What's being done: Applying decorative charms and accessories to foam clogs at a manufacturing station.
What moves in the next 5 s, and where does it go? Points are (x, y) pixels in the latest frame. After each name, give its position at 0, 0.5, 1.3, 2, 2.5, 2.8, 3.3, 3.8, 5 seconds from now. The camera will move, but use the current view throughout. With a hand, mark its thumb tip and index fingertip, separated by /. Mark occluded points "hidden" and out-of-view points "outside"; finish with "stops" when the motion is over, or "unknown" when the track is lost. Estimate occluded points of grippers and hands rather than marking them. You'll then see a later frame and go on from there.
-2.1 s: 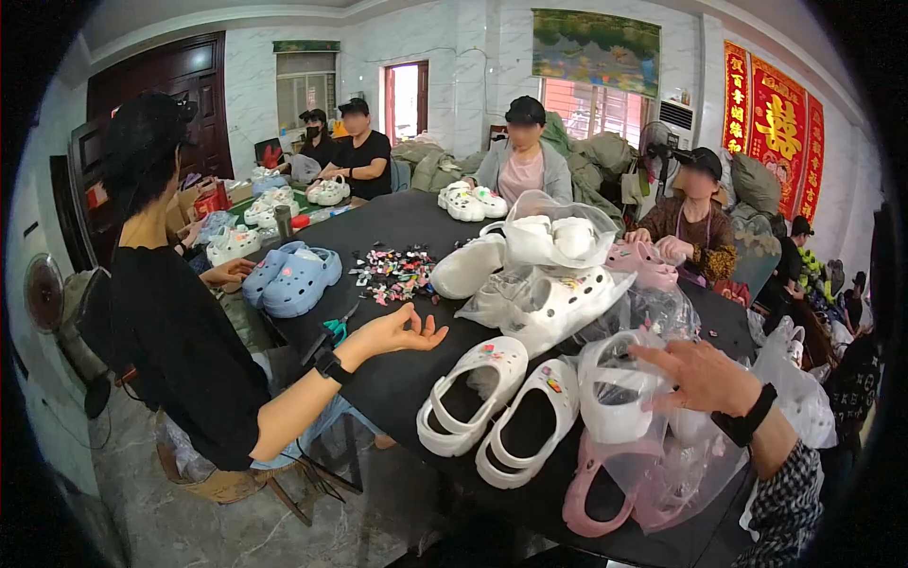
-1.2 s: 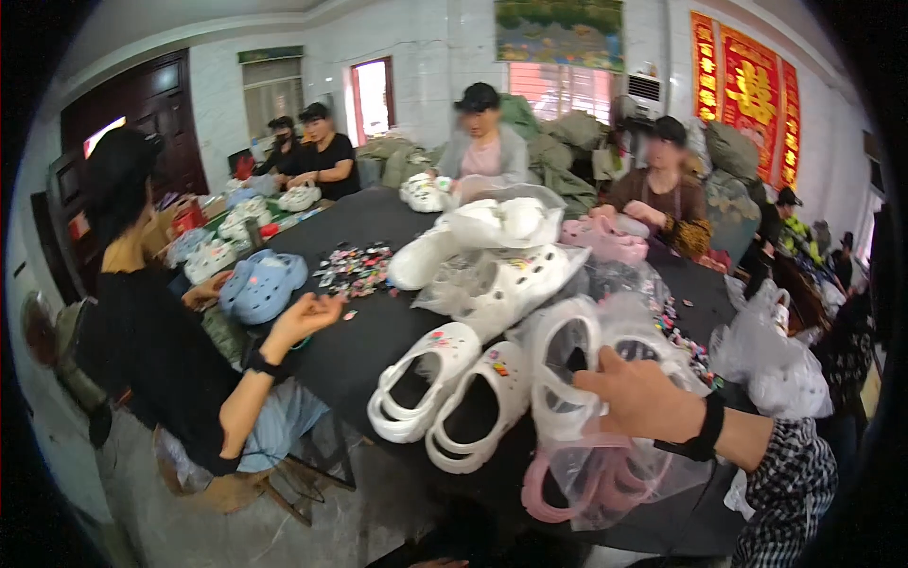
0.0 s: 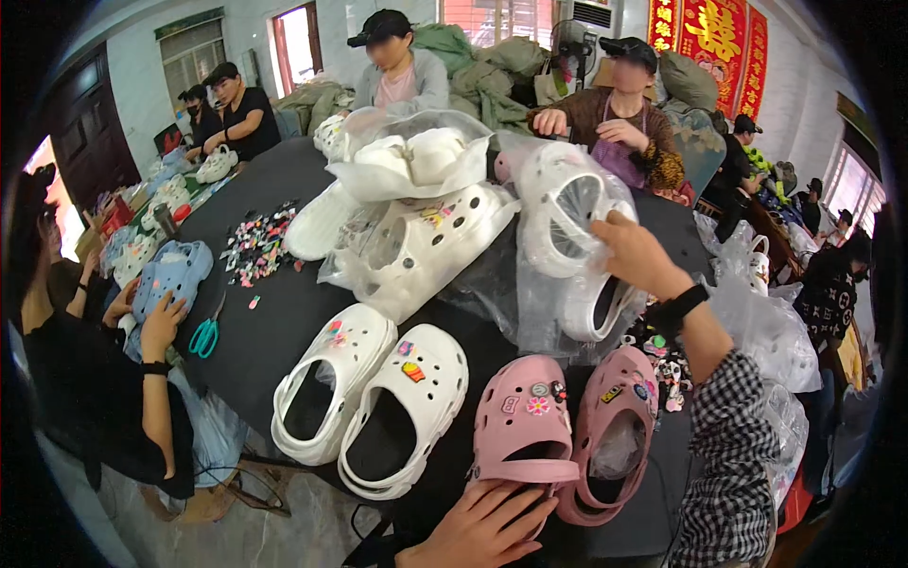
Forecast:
pink clog with grey round charm: (522, 433) (523, 441) (512, 451) stops
left hand: (531, 539)/(548, 501) (551, 541)/(580, 494) outside/(424, 545) (388, 549)/(367, 544) (394, 530)/(377, 520) (420, 535)/(408, 519) outside/(392, 566) outside (376, 554)/(380, 536)
right hand: (598, 258)/(594, 232) (620, 288)/(608, 252) unknown

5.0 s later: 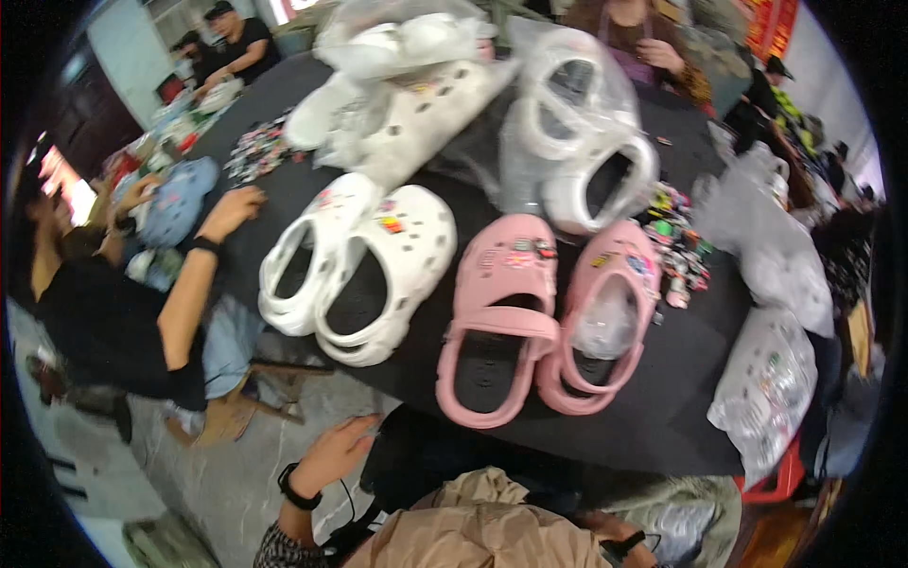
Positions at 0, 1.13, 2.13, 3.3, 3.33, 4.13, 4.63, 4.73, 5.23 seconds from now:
pink clog with blue round charm: (603, 315) (607, 312) (596, 336) (594, 330) (597, 330) stops
small green and pink charm: hidden hidden (618, 268) (671, 229) (673, 233) hidden hidden hidden hidden
pink and red charm: hidden hidden (627, 293) (627, 293) (627, 293) (627, 292) (619, 292) (621, 290) (667, 245)
left hand: (375, 445)/(381, 426) (585, 419)/(612, 371) (592, 446)/(608, 389) stops
right hand: (570, 527)/(564, 510) (652, 303)/(648, 278) (625, 276)/(605, 261) (673, 245)/(668, 236) (675, 248)/(670, 237) (611, 281)/(633, 282) (617, 292)/(625, 281) (616, 289)/(631, 284) (660, 239)/(675, 240)

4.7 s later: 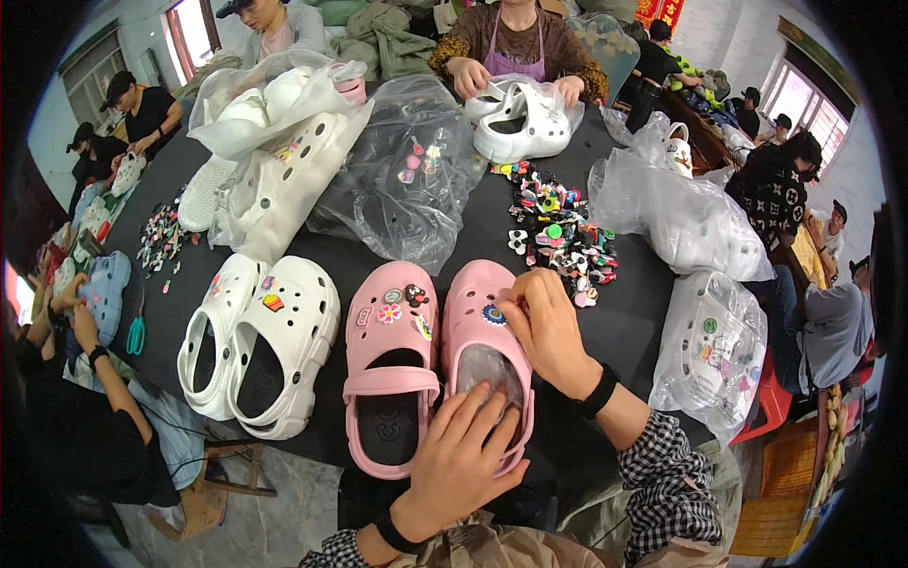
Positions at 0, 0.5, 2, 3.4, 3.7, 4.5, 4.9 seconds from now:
pink and red charm: (511, 305) (555, 245) hidden hidden hidden hidden hidden
dark cartoon figure charm: (414, 295) (414, 295) (414, 295) (435, 295) (418, 280) hidden hidden
left hand: (523, 461)/(513, 416) (525, 461)/(515, 412) (399, 389)/(388, 337) (377, 325)/(364, 310) (367, 321)/(365, 308) (382, 327)/(384, 318) (392, 333)/(390, 321)
right hand: (501, 308)/(515, 300) (542, 242)/(560, 238) (448, 340)/(451, 335) (440, 303)/(435, 280) (424, 290)/(410, 274) (413, 319)/(401, 307) (421, 320)/(416, 311)

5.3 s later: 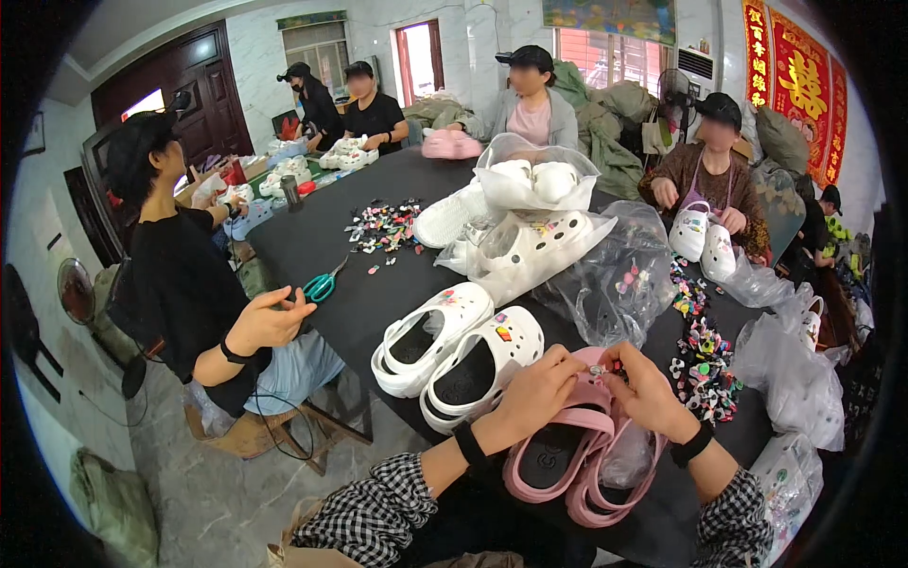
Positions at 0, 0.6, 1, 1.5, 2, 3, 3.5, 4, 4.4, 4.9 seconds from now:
pink flower charm: (599, 371) (609, 366) (712, 350) hidden hidden hidden hidden hidden hidden hidden
left hand: (574, 379)/(581, 362) (597, 383)/(597, 335) (586, 444)/(606, 414) (574, 515)/(606, 480) (573, 515)/(607, 483) (483, 381)/(497, 337) unknown
right hand: (606, 380)/(606, 362) (607, 374)/(608, 362) (706, 352)/(708, 345) (667, 413)/(677, 377) (698, 364)/(703, 342) (696, 391)/(702, 363) (697, 390)/(705, 384) (721, 359)/(725, 361) (703, 359)/(711, 356) (742, 349)/(738, 349)

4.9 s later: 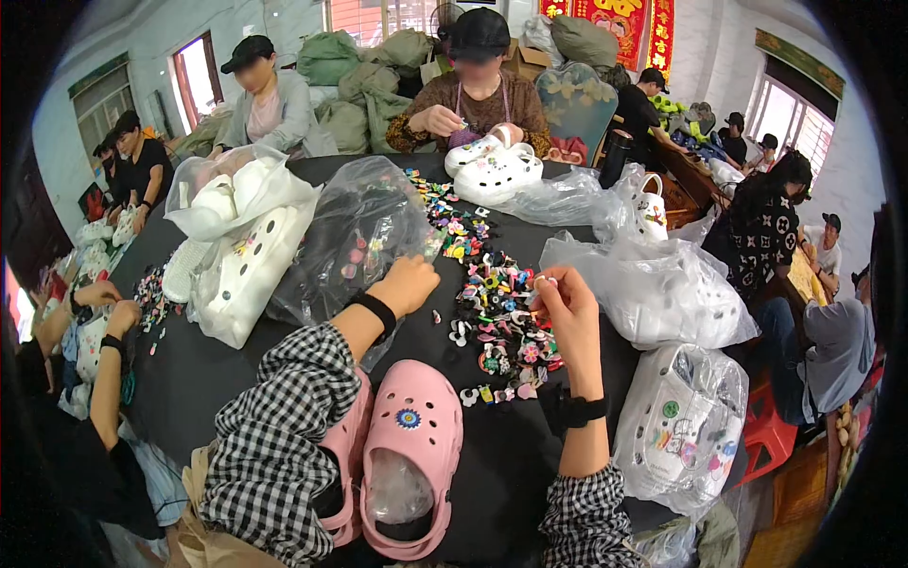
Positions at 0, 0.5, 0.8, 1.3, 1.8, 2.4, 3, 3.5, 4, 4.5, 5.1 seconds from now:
pastel rainbow charm: (545, 283) (530, 282) (475, 315) (420, 389) (424, 406) (411, 402) (401, 399) (411, 410) (427, 416) (425, 418) (436, 411)
left hand: (422, 288)/(423, 285) (414, 305)/(422, 302) (431, 317)/(447, 295) (367, 533)/(381, 463) (399, 473)/(414, 424) (394, 479)/(407, 428) (412, 420)/(423, 411) (411, 428)/(425, 423) (413, 431)/(423, 421) (418, 423)/(433, 412) (419, 423)/(444, 418)
right hand: (542, 279)/(539, 280) (528, 279)/(522, 273) (487, 301)/(481, 287) (440, 361)/(439, 349) (442, 383)/(431, 373) (435, 379)/(422, 380) (432, 377)/(416, 375) (444, 393)/(430, 385) (453, 398)/(447, 390) (452, 405)/(448, 397) (448, 403)/(440, 349)

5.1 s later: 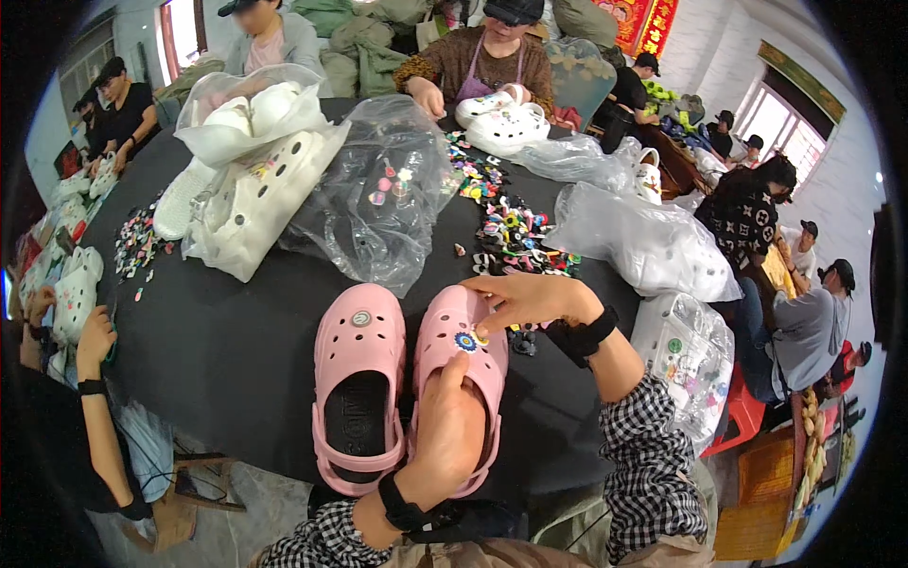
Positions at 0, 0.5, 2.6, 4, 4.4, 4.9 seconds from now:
left hand: (457, 352)/(478, 348) (463, 385)/(470, 350) (362, 376)/(347, 352) (360, 370)/(360, 339) (358, 373)/(358, 339) (351, 374)/(362, 342)
right hand: (478, 336)/(463, 285) (515, 315)/(505, 305) (378, 332)/(369, 335) (398, 368)/(378, 342) (395, 370)/(380, 351) (505, 363)/(502, 349)

